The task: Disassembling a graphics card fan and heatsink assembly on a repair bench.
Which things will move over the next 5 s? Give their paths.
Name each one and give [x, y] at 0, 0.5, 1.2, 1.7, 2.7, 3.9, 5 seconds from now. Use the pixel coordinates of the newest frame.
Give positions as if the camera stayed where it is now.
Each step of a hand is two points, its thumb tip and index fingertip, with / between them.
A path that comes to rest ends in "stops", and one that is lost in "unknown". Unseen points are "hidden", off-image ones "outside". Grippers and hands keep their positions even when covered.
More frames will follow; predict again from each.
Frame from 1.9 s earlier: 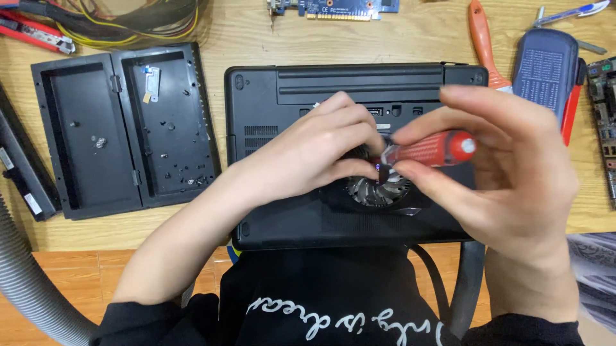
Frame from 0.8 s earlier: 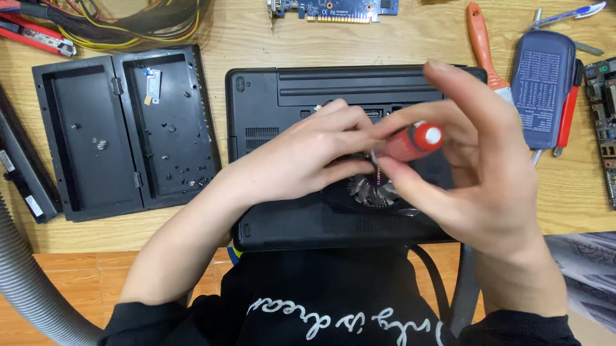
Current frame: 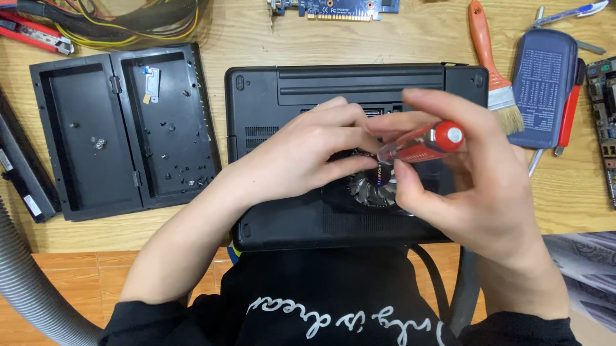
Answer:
red-handled screwdriver: [416, 145] [424, 147] [453, 165] [462, 162] [479, 154] [479, 167] [498, 163]
black plastic fan shroud: [368, 192] [372, 190] [366, 175] [377, 165] [393, 178] [388, 178] [375, 164]
translucent Gigabyte cooling fan: [377, 177] [379, 176] [355, 176] [355, 176] [387, 173] [383, 174] [376, 164]
left hand: [368, 172]/[379, 154] [362, 169]/[376, 156] [330, 176]/[318, 158] [90, 98]/[76, 79] [355, 203]/[377, 183] [354, 204]/[376, 181] [97, 134]/[66, 103]
right hand: [393, 170]/[421, 92] [397, 169]/[421, 95] [452, 186]/[456, 142] unknown

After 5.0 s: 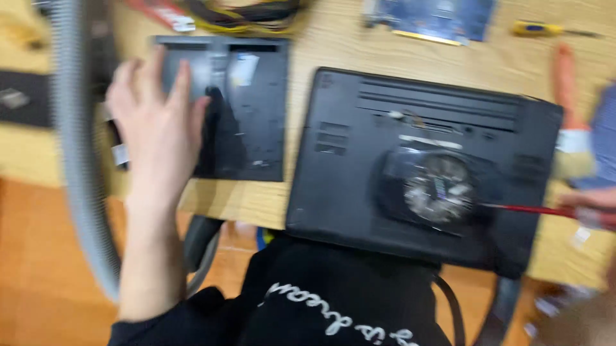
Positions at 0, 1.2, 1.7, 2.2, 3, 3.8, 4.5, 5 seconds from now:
red-handled screwdriver: [577, 215] [539, 225] [510, 247] [523, 232] [515, 218] [511, 215] [493, 222] [491, 203]
black plastic fan shroud: [438, 189] [443, 198] [456, 182] [454, 179] [454, 167] [444, 163] [436, 165] [443, 158]
translucent Gigabyte cooling fan: [439, 189] [441, 196] [445, 188] [443, 187] [441, 170] [440, 168] [434, 174] [436, 163]
left hand: [213, 106]/[203, 76] [413, 229]/[429, 208] [422, 215]/[447, 201] [433, 223]/[450, 205] [446, 228]/[453, 208] [442, 226]/[450, 202] [436, 231]/[457, 200] [442, 223]/[453, 203]
right hand: [604, 208]/[576, 209] [506, 228]/[564, 200] [469, 242]/[501, 212] [483, 244]/[501, 204] [482, 235]/[521, 178] [455, 222]/[513, 152] [451, 229]/[498, 173] [451, 216]/[498, 182]

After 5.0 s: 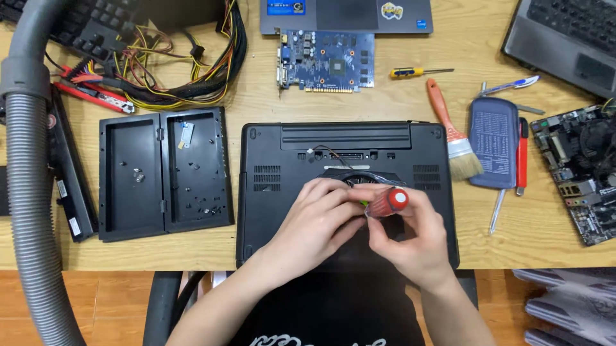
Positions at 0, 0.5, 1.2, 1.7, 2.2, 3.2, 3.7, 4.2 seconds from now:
red-handled screwdriver: [385, 204] [384, 209] [389, 189] [400, 190] [403, 185] [409, 174] stops
black plastic fan shroud: [366, 179] [360, 182] [369, 201] [367, 192] [368, 176] [363, 194] [361, 206] [365, 205]
translucent Gigabyte cooling fan: [362, 184] [360, 188] [364, 201] [362, 195] [368, 176] [350, 194] [358, 208] [366, 206]
left hand: [360, 230]/[362, 211] [361, 226]/[359, 210] [340, 223]/[356, 202] [351, 229]/[354, 208] [106, 185]/[89, 174] [339, 239]/[342, 150] [337, 258]/[352, 175] [336, 249]/[310, 160]
right hand: [365, 222]/[384, 187] [361, 223]/[375, 196] [379, 214]/[384, 184] [389, 213]/[400, 185] [451, 187]/[454, 172] [431, 186]/[446, 168] [366, 243]/[393, 178] [361, 247]/[389, 171]

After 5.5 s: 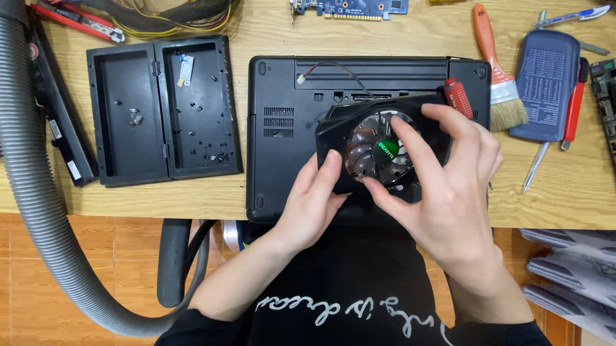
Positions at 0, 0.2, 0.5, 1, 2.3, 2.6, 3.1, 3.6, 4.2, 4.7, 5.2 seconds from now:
black plastic fan shroud: [383, 147] [379, 157] [381, 167] [375, 150] [399, 187] [408, 214] [409, 221] [402, 188] [383, 149] [382, 155] [393, 183]
translucent Gigabyte cooling fan: [385, 148] [375, 160] [370, 169] [372, 154] [389, 187] [388, 210] [389, 216] [396, 191] [386, 158] [384, 161] [388, 188]
left hand: [332, 154]/[359, 143] [319, 152]/[353, 146] [308, 144]/[357, 144] [305, 149]/[351, 139] [317, 145]/[373, 152] [326, 142]/[382, 154] [332, 143]/[380, 152] [358, 188]/[371, 165] [362, 180]/[358, 163] [348, 170]/[355, 160] [350, 174]/[364, 158]
right hand: [372, 183]/[399, 122] [389, 194]/[415, 134] [412, 211]/[437, 163] [381, 182]/[403, 143] [463, 117]/[446, 114] [421, 175]/[409, 159] [410, 180]/[408, 171] [422, 163]/[411, 158] [382, 190]/[405, 152] [378, 193]/[396, 145] [453, 156]/[438, 145]

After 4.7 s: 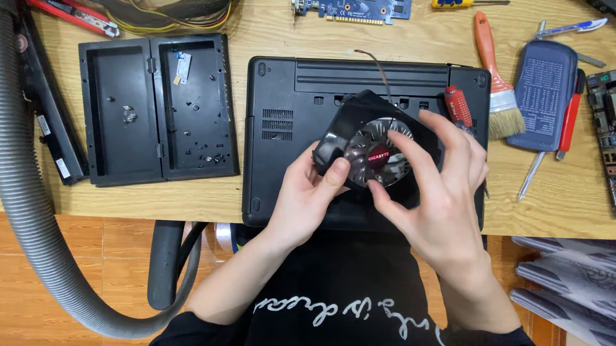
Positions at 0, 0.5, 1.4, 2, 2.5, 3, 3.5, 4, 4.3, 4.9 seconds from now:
black plastic fan shroud: [377, 149] [388, 177] [396, 193] [377, 136] [365, 144] [362, 148] [363, 162] [372, 181] [368, 186] [367, 176]
translucent Gigabyte cooling fan: [379, 155] [382, 182] [384, 202] [383, 176] [402, 233] [412, 269] [434, 291] [437, 295] [432, 249] [418, 298]
left hand: [345, 163]/[352, 153] [348, 167]/[362, 151] [345, 175]/[364, 156] [355, 166]/[361, 142] [331, 151]/[339, 125] [337, 161]/[343, 126] [351, 180]/[348, 143] [366, 198]/[367, 164] [364, 195]/[366, 157] [347, 164]/[355, 127]
right hand: [375, 187]/[395, 138] [450, 150]/[434, 139] [421, 166]/[413, 155] [373, 205]/[411, 142] [394, 247]/[415, 183] [398, 309]/[403, 221] [427, 330]/[424, 233] [451, 332]/[426, 239] [448, 296]/[408, 205] [422, 333]/[397, 245]

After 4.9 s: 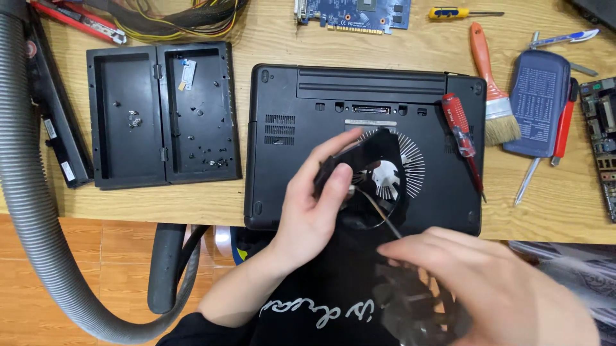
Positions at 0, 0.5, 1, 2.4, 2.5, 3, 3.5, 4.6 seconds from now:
black plastic fan shroud: [366, 180] [370, 164] [357, 167] [360, 164] [359, 167] [364, 178] [365, 181] [360, 183]
translucent Gigabyte cooling fan: [416, 300] [378, 224] [379, 192] [363, 178] [364, 178] [370, 184] [366, 187] [365, 193]
left hand: [346, 168]/[353, 133] [338, 169]/[350, 129] [357, 194]/[350, 141] [352, 185]/[336, 155] [353, 185]/[339, 156] [355, 187]/[355, 169] [352, 186]/[356, 168] [351, 196]/[350, 169]
right hand: [421, 335]/[396, 248] [379, 267]/[353, 204] [391, 229]/[398, 157] [396, 191]/[400, 147] [398, 188]/[399, 149] [397, 185]/[403, 150] [408, 180]/[400, 146] [407, 185]/[411, 154]

